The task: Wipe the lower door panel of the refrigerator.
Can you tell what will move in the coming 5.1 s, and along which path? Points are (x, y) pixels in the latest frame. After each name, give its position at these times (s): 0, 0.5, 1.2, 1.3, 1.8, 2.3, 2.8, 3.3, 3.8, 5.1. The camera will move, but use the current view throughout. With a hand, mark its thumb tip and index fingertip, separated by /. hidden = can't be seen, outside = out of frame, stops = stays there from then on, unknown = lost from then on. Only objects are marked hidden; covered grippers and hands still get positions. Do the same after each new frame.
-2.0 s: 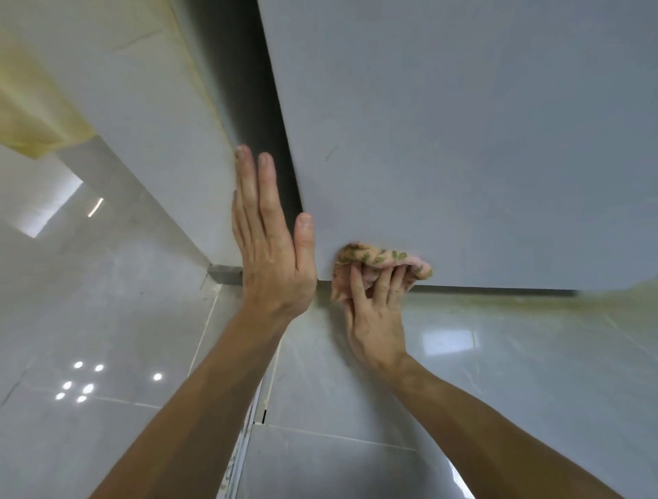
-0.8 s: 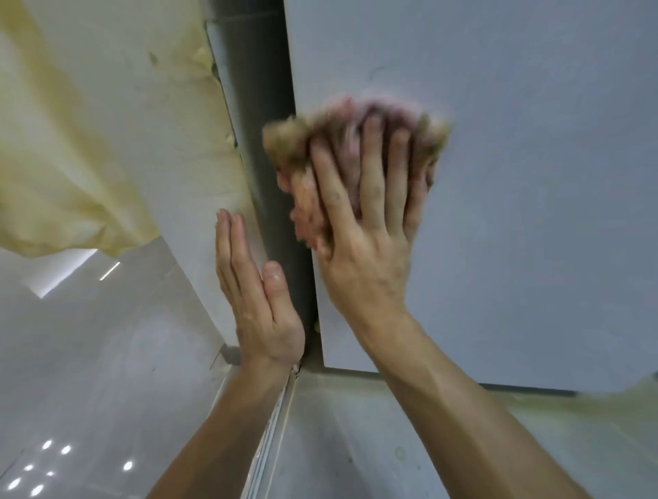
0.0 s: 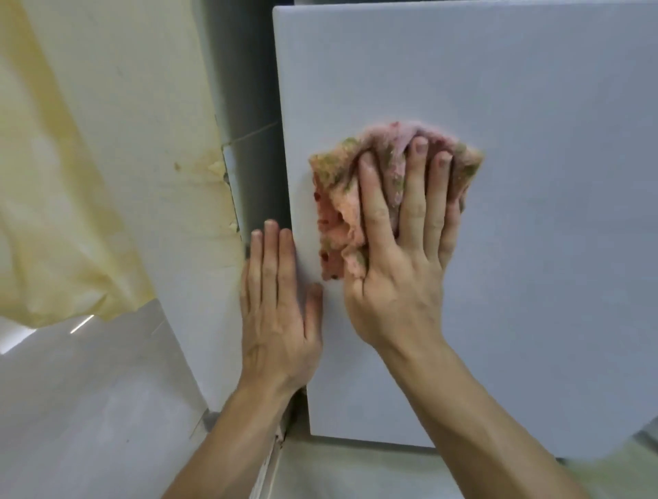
pink patterned cloth: (386, 180) (361, 294) (336, 53) (325, 83) (454, 211) (391, 183) (573, 246) (442, 205) (635, 260) (607, 218)
left hand: (310, 282)/(276, 232) (310, 282)/(229, 212) (315, 282)/(224, 206) (316, 283)/(226, 205) (316, 283)/(238, 200) (318, 286)/(252, 209) (348, 283)/(325, 217) (356, 267)/(339, 213) (423, 275)/(388, 215) (475, 263)/(438, 201)
right hand: (361, 218)/(380, 155) (343, 324)/(343, 279) (310, 76)/(311, 2) (313, 118)/(302, 49) (436, 240)/(446, 182) (375, 209)/(377, 155) (544, 267)/(571, 209) (417, 241)/(428, 182) (597, 274)/(628, 218) (564, 245)/(590, 192)

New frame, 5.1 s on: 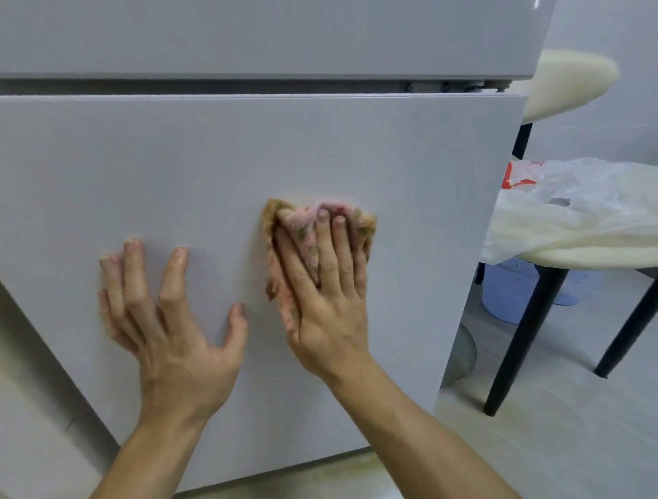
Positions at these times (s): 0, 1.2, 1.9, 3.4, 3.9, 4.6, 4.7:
pink patterned cloth: (311, 249) (428, 371) (355, 324) (219, 408) (334, 275) (197, 238) (142, 313)
left hand: (229, 300)/(171, 252) (253, 300)/(221, 246) (160, 351)/(95, 306) (107, 383)/(77, 334) (131, 374)/(99, 327) (99, 396)/(95, 336) (98, 394)/(93, 340)
right hand: (286, 275)/(290, 231) (409, 362)/(449, 376) (315, 326)/(355, 312) (237, 417)/(200, 400) (315, 294)/(321, 256) (171, 279)/(171, 234) (135, 349)/(121, 307)

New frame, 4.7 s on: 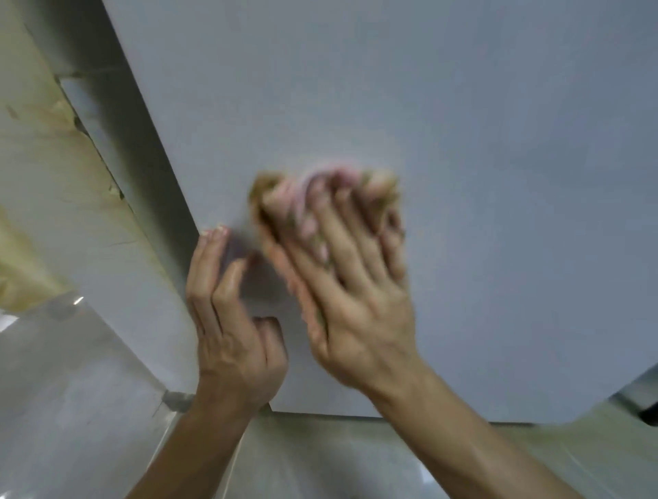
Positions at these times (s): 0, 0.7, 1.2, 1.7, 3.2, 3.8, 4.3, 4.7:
pink patterned cloth: (314, 226) (450, 182) (313, 343) (332, 219) (448, 356) outside (376, 327) (466, 116)
left hand: (246, 311)/(248, 252) (270, 305)/(233, 250) (280, 322)/(227, 260) (232, 303)/(160, 233) (334, 318)/(324, 260) (343, 322)/(356, 254) (330, 329)/(294, 257) (288, 316)/(231, 242)
right hand: (303, 271)/(292, 216) (412, 226)/(425, 157) (338, 360)/(296, 330) (300, 249)/(298, 201) (467, 372)/(434, 347) (619, 236)/outside (396, 340)/(368, 309) (420, 156)/(421, 99)

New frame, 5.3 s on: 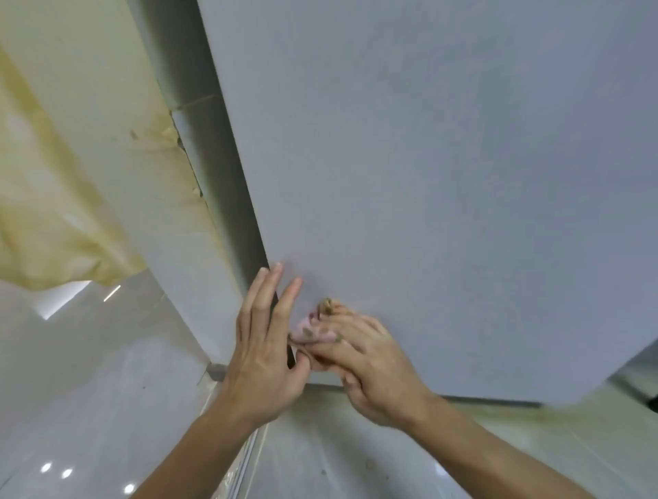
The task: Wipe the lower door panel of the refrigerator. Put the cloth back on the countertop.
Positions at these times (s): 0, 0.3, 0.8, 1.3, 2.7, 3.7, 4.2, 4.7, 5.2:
pink patterned cloth: (319, 334) (340, 367) outside hidden hidden hidden hidden hidden hidden
left hand: (302, 347)/(299, 278) (324, 364)/(337, 338) outside unknown
right hand: (339, 350)/(305, 332) (358, 365)/(328, 345) outside unknown

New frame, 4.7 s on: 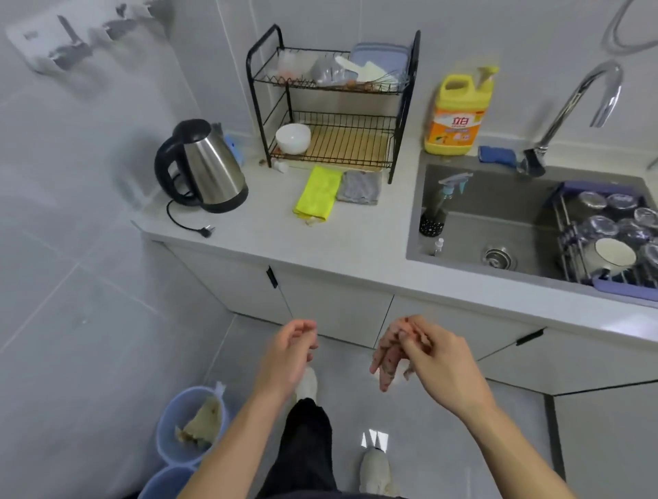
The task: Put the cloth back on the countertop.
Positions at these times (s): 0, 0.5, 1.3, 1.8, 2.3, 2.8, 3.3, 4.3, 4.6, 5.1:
pink patterned cloth: (394, 350) (350, 237) (359, 214) (354, 216) (355, 231) (354, 228) (351, 242) (364, 212) (359, 220) (357, 227)
left hand: (312, 332)/(318, 327) (336, 251)/(332, 251) (326, 208)/(324, 199) (307, 213)/(307, 207) (310, 241)/(305, 237) (306, 235)/(304, 233) (302, 228)/(304, 223) (326, 216)/(324, 212) (315, 211)/(317, 216) (313, 206)/(313, 211)
right hand: (408, 336)/(394, 348) (360, 207)/(359, 215) (409, 185)/(406, 186) (406, 223)/(400, 218) (384, 255)/(398, 262) (395, 254)/(400, 255) (397, 247)/(404, 243) (400, 210)/(401, 210) (407, 224)/(409, 214) (405, 206)/(409, 215)

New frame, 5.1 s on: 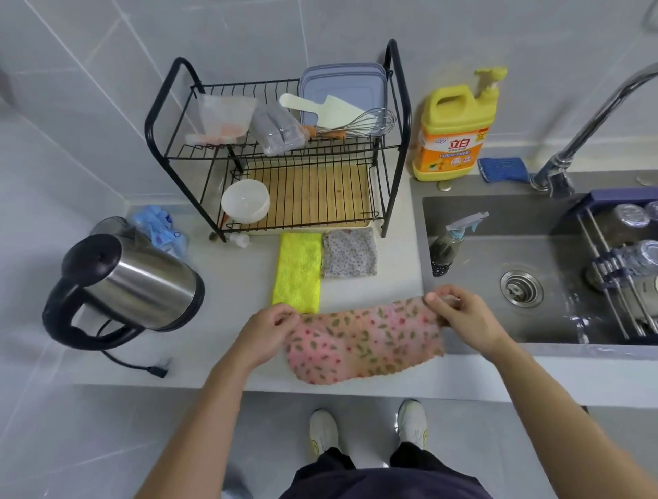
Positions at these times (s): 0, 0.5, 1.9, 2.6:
pink patterned cloth: (365, 340) (357, 339) (341, 348) (354, 311)
left hand: (297, 318)/(300, 323) (310, 356)/(312, 342) (328, 365)/(324, 339) (348, 325)/(348, 293)
right hand: (424, 300)/(429, 305) (404, 321)/(410, 318) (376, 363)/(379, 340) (377, 329)/(379, 318)

